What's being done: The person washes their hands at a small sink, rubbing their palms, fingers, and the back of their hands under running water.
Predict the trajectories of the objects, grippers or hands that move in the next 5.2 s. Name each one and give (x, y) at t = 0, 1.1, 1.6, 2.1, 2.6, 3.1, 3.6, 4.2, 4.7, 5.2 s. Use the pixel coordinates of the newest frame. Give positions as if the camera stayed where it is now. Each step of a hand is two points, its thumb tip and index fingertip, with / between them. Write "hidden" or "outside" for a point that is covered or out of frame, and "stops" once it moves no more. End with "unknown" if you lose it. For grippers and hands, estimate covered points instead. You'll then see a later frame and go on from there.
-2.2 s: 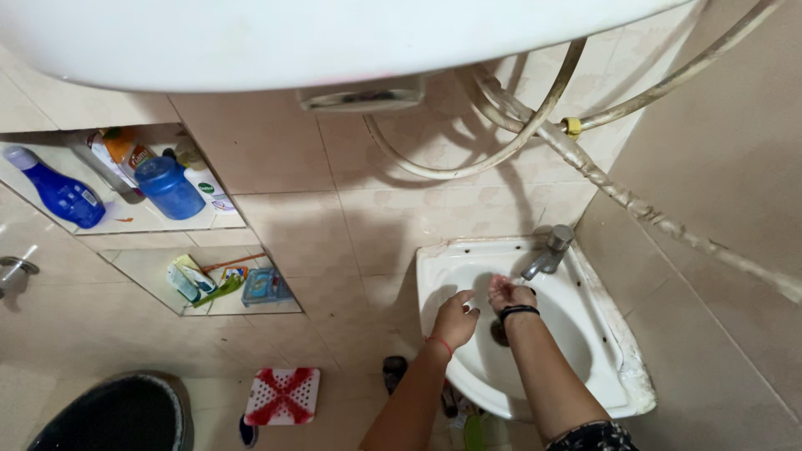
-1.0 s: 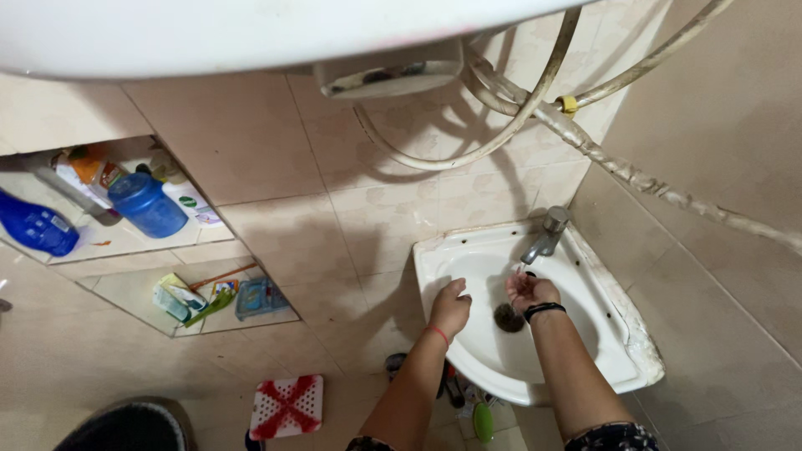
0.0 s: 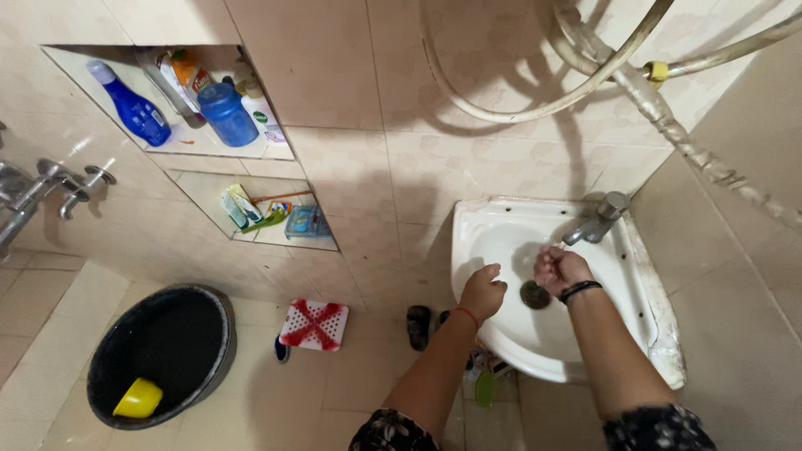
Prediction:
left hand: (502, 282)/(498, 265) (534, 244)/(545, 247) (522, 234)/(539, 233) (547, 258)/(561, 260) (638, 270)/(644, 268) (565, 278)/(558, 265) (522, 256)/(524, 256) (551, 292)/(557, 287) (498, 282)/(499, 264) (460, 280)/(456, 260)
right hand: (554, 249)/(552, 251) (570, 256)/(564, 251) (572, 247)/(566, 239) (589, 266)/(580, 259) (661, 275)/(651, 270) (599, 288)/(590, 281) (556, 244)/(553, 239) (577, 286)/(570, 293) (554, 247)/(552, 244) (500, 246)/(483, 251)

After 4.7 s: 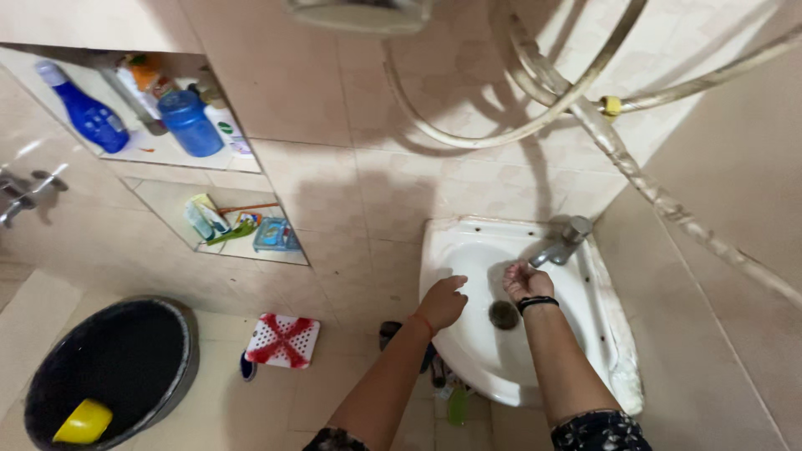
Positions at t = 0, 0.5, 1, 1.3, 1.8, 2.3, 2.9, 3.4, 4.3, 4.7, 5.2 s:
left hand: (463, 296)/(465, 278) (426, 293)/(424, 273) (423, 304)/(424, 285) (471, 337)/(478, 317) (477, 331)/(482, 318) (483, 288)/(483, 305) (533, 281)/(532, 287) (530, 296)/(529, 297) (520, 275)/(523, 283) (514, 259)/(525, 268) (535, 315)/(540, 342)
right hand: (521, 262)/(518, 259) (466, 260)/(450, 265) (505, 254)/(504, 258) (489, 305)/(482, 314) (528, 311)/(525, 303) (519, 256)/(510, 272) (532, 274)/(524, 283) (530, 285)/(519, 280) (522, 271)/(517, 261) (510, 280)/(509, 271) (508, 260)/(513, 264)

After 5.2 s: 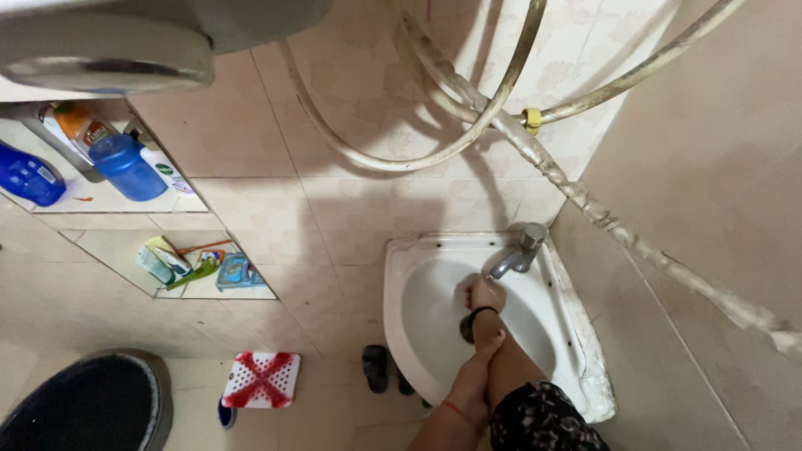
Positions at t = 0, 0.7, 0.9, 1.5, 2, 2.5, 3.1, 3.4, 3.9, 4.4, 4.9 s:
left hand: (498, 332)/(509, 358) (488, 271)/(492, 283) (486, 277)/(496, 280) (504, 334)/(493, 341) (489, 269)/(492, 281) (503, 291)/(510, 298) (461, 311)/(466, 304) (463, 311)/(466, 301) (446, 321)/(446, 314) (435, 319)/(435, 309) (419, 317)/(422, 308)
right hand: (475, 276)/(481, 279) (489, 287)/(490, 280) (490, 298)/(486, 289) (475, 283)/(473, 278) (500, 289)/(494, 285) (497, 298)/(495, 297) (498, 263)/(487, 263) (522, 250)/(515, 255) (486, 275)/(476, 269) (496, 286)/(494, 279) (496, 286)/(491, 283)

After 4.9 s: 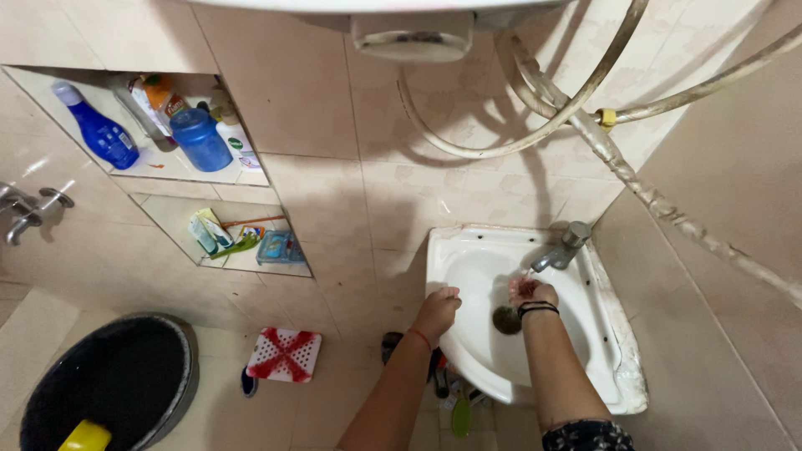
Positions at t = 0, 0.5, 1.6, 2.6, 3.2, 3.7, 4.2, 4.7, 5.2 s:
left hand: (459, 299)/(460, 291) (433, 293)/(434, 281) (458, 305)/(460, 292) (501, 312)/(509, 311) (491, 296)/(492, 283) (533, 276)/(542, 278) (492, 297)/(496, 279) (481, 302)/(487, 286) (482, 304)/(487, 286)
right hand: (529, 276)/(525, 273) (519, 275)/(513, 272) (524, 285)/(517, 288) (525, 284)/(515, 283) (544, 273)/(535, 266) (589, 309)/(574, 300) (527, 274)/(519, 267) (531, 278)/(527, 270) (550, 279)/(548, 267)

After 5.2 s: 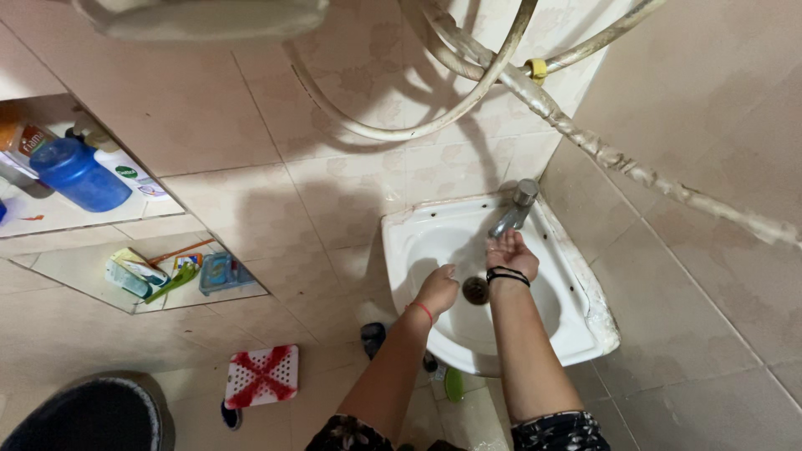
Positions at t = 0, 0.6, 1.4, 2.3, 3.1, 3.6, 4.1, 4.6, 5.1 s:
left hand: (453, 283)/(455, 264) (455, 279)/(457, 261) (494, 263)/(497, 258) (530, 264)/(534, 255) (481, 260)/(486, 251) (474, 260)/(483, 256) (467, 228)/(468, 224) (477, 253)/(483, 250) (493, 263)/(499, 259)
right hand: (513, 244)/(510, 232) (501, 237)/(496, 232) (498, 252)/(489, 254) (555, 213)/(552, 218) (497, 245)/(492, 242) (493, 253)/(488, 250) (484, 214)/(475, 211) (497, 246)/(490, 242) (515, 259)/(509, 253)

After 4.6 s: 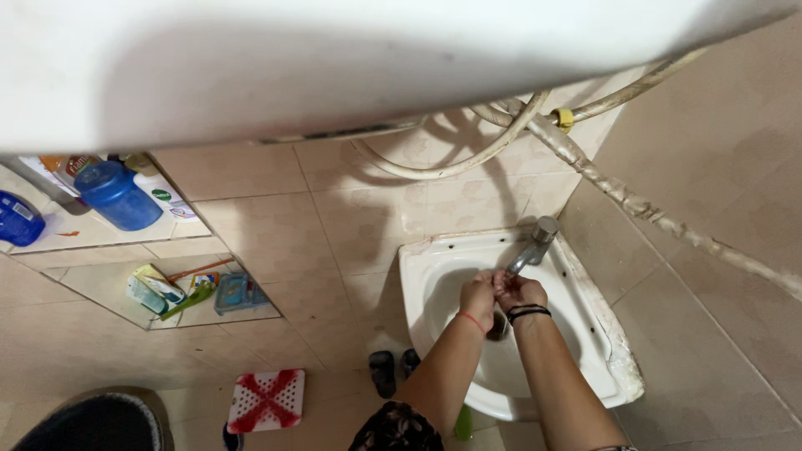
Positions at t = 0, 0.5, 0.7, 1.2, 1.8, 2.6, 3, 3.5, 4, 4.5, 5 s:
left hand: (495, 280)/(501, 277) (509, 290)/(516, 287) (546, 282)/(549, 273) (516, 283)/(521, 278) (541, 283)/(550, 277) (515, 293)/(516, 283) (503, 290)/(509, 283) (587, 329)/(604, 326) (545, 325)/(546, 310) (482, 310)/(475, 297) (502, 300)/(502, 288)
right hand: (514, 273)/(508, 268) (531, 287)/(526, 281) (574, 242)/(565, 238) (532, 279)/(521, 273) (554, 273)/(543, 272) (535, 303)/(526, 297) (522, 284)/(511, 280) (610, 322)/(603, 324) (557, 318)/(550, 306) (507, 278)/(497, 275) (553, 347)/(547, 354)

